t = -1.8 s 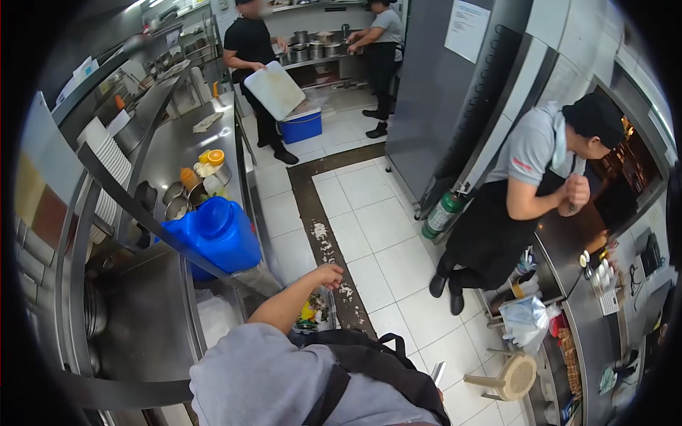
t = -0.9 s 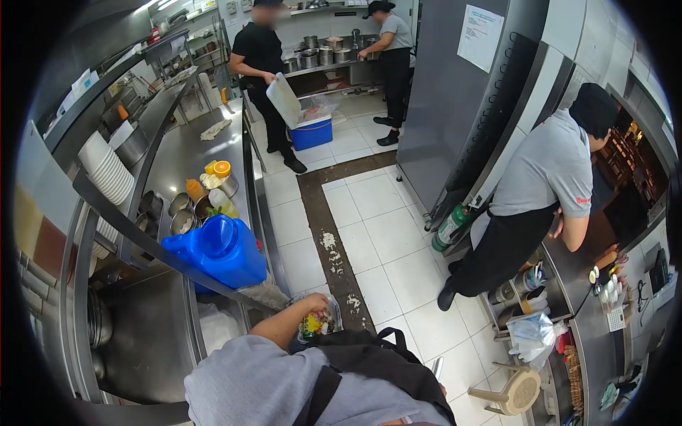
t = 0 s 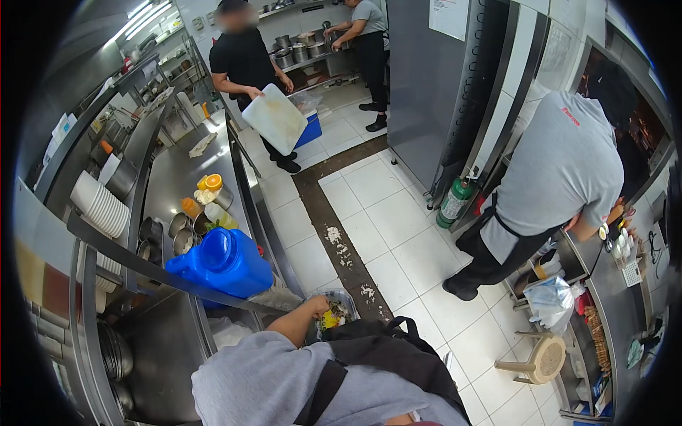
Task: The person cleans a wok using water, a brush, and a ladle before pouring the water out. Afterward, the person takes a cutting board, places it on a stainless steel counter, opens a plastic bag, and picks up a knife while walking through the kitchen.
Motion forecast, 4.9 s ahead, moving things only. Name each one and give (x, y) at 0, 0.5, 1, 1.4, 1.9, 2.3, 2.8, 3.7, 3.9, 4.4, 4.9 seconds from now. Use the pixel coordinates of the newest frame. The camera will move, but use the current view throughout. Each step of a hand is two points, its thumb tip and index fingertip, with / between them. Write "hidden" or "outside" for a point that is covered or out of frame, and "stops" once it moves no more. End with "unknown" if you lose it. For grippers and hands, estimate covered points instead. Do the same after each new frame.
white cutting board: (275, 119) (275, 119) (275, 119) (275, 119) (275, 119) (275, 119) (345, 205) (432, 293) (433, 314) (434, 403) outside
folded clear plastic bags: (448, 362) (447, 363) (450, 362) (456, 360) (451, 364) (452, 369) (454, 375) (439, 403) (434, 406) outside outside
left hand: (322, 312)/(324, 312) (322, 311)/(321, 313) (322, 278)/(324, 269) (238, 77)/(231, 61) (237, 76)/(230, 53) (280, 169)/(266, 170) (310, 199)/(309, 198) (381, 281)/(385, 272) (388, 296)/(392, 289) (396, 351)/(396, 344) (378, 413)/(381, 406)
right hand: (439, 382)/(443, 383) (438, 384)/(442, 385) (438, 387)/(444, 389) (445, 380)/(450, 381) (439, 385)/(445, 387) (444, 384)/(448, 385) (447, 390)/(451, 390) (428, 417)/(429, 416) (422, 419)/(424, 419) outside outside

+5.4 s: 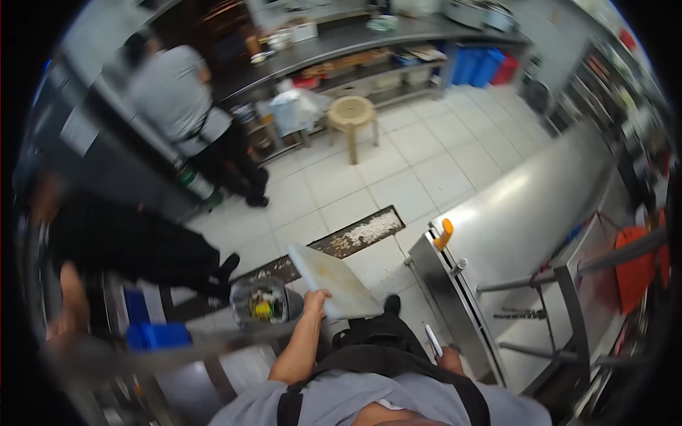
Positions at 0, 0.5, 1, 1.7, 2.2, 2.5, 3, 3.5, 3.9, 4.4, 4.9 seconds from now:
white cutting board: (331, 282) (366, 347) (444, 387) outside outside outside (547, 326) (539, 317) stops
folded clear plastic bags: (434, 342) (447, 345) (483, 391) (501, 416) (530, 414) (525, 423) outside (529, 425) (540, 418) (578, 394) (596, 369)
left hand: (329, 293)/(326, 290) (371, 358)/(364, 352) (427, 412)/(424, 400) outside outside outside (552, 374)/(549, 367) (533, 410)/(535, 399) outside/(546, 425) (591, 402)/(589, 398) (609, 366)/(612, 366)
right hand: (437, 357)/(441, 354) (455, 368)/(457, 361) (495, 409)/(497, 404) outside outside/(532, 424) outside outside outside outside (581, 412)/(582, 407) (602, 380)/(605, 374)

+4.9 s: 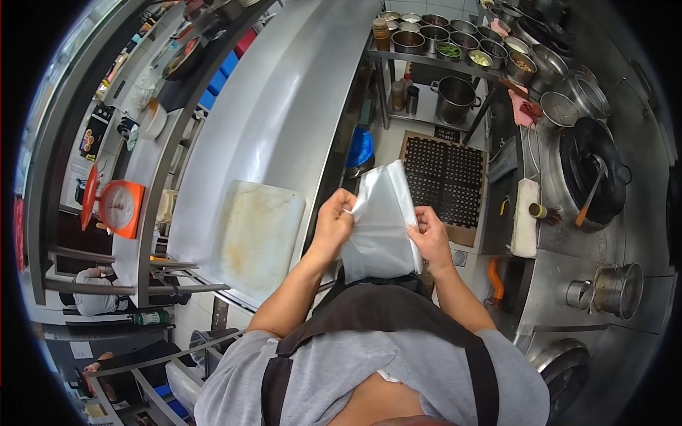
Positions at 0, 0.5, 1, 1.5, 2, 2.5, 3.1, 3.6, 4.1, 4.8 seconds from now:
folded clear plastic bags: (382, 222) (424, 184) (434, 170) (419, 172) (331, 119) (350, 119) (350, 119) (350, 119) hidden hidden
left hand: (347, 217)/(356, 211) (431, 166)/(432, 168) (427, 170)/(426, 175) (406, 168)/(402, 174) (344, 125)/(330, 126) (358, 130)/(348, 122) (373, 201)/(369, 204) (346, 274)/(339, 272) (298, 296)/(278, 296) (373, 395)/(378, 396)
right hand: (411, 228)/(413, 212) (434, 181)/(439, 168) (415, 164)/(413, 166) (447, 162)/(450, 167) (469, 206)/(471, 210) (468, 204)/(469, 210) (463, 167)/(466, 169) (474, 219)/(475, 217) (418, 215)/(420, 210) (299, 331)/(301, 324)

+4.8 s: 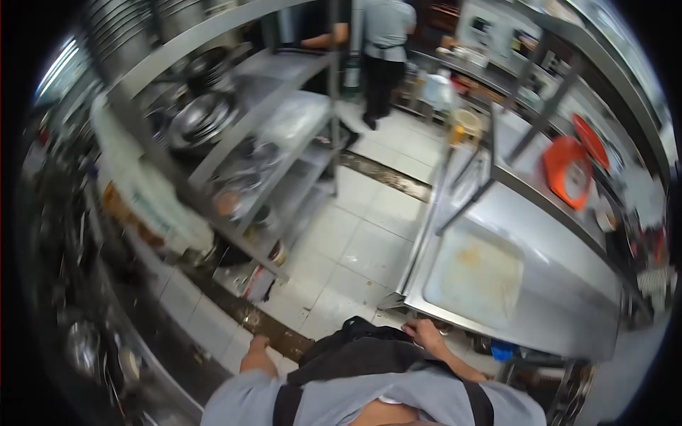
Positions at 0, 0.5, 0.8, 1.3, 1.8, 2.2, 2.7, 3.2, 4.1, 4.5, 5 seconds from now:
metal bowl of ginger and chili: (627, 237) (627, 237) (627, 237) (627, 236) (621, 251) (558, 302) (540, 290) (539, 288) (539, 288) hidden hidden
left hand: (272, 342)/(267, 344) (302, 341)/(295, 334) (306, 287)/(310, 293) (361, 330)/(357, 328) (364, 336)/(362, 337) (367, 323)/(363, 318) (378, 331)/(375, 323) (342, 354)/(338, 349) (273, 321)/(275, 323) (294, 218)/(293, 217) (306, 199)/(306, 202)
right hand: (405, 326)/(407, 324) (603, 260)/(609, 254) (620, 258)/(630, 252) (623, 247)/(629, 242) (618, 276)/(623, 276) (555, 329)/(563, 324) (528, 310)/(534, 302) (466, 321)/(465, 317) (377, 253)/(378, 249) (376, 237)/(376, 236) (399, 147)/(400, 147)

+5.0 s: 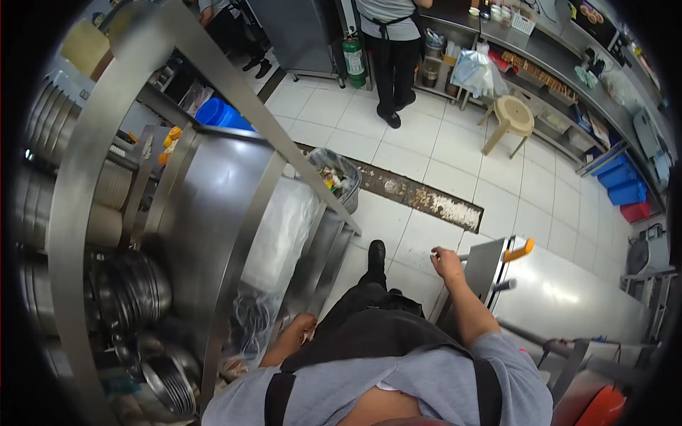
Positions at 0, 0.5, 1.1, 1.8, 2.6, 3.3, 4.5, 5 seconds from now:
left hand: (317, 319)/(318, 320) (388, 138)/(387, 140) (338, 179)/(338, 180) (315, 134)/(314, 139) (283, 109)/(287, 110) (243, 71)/(245, 73) (199, 115)/(201, 117) (202, 117)/(205, 117)
right hand: (432, 257)/(434, 252) (454, 229)/(456, 230) (474, 119)/(474, 122) (348, 64)/(347, 67) (293, 38)/(295, 39) (286, 38)/(288, 39) (199, 73)/(200, 75) (168, 99)/(169, 101)

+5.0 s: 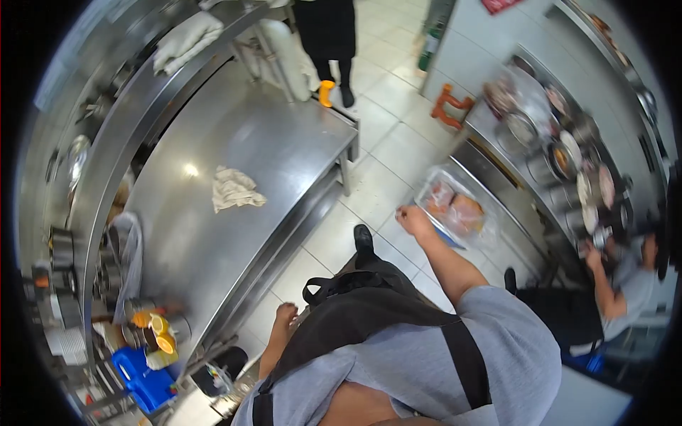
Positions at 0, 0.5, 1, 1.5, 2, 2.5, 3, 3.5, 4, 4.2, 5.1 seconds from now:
orange-handled knife: (325, 96) (324, 100) (405, 95) (308, 187) (236, 278) (245, 268) (355, 147) (354, 113) hidden hidden hidden
left hand: (298, 309)/(297, 312) (304, 308)/(301, 303) (291, 279)/(289, 276) (278, 200)/(297, 210) (233, 271)/(241, 270) (246, 265)/(254, 267) (285, 219)/(292, 217) (305, 331)/(307, 332) (311, 348)/(315, 348) (310, 378)/(316, 378) (298, 425)/(300, 423)
right hand: (398, 218)/(398, 213) (324, 90)/(324, 90) (448, 91)/(447, 90) (365, 188)/(361, 178) (286, 282)/(270, 271) (269, 282)/(257, 257) (376, 176)/(375, 158) (365, 111)/(360, 100) (254, 295)/(253, 293) (249, 309)/(249, 307) (213, 397)/(215, 395)

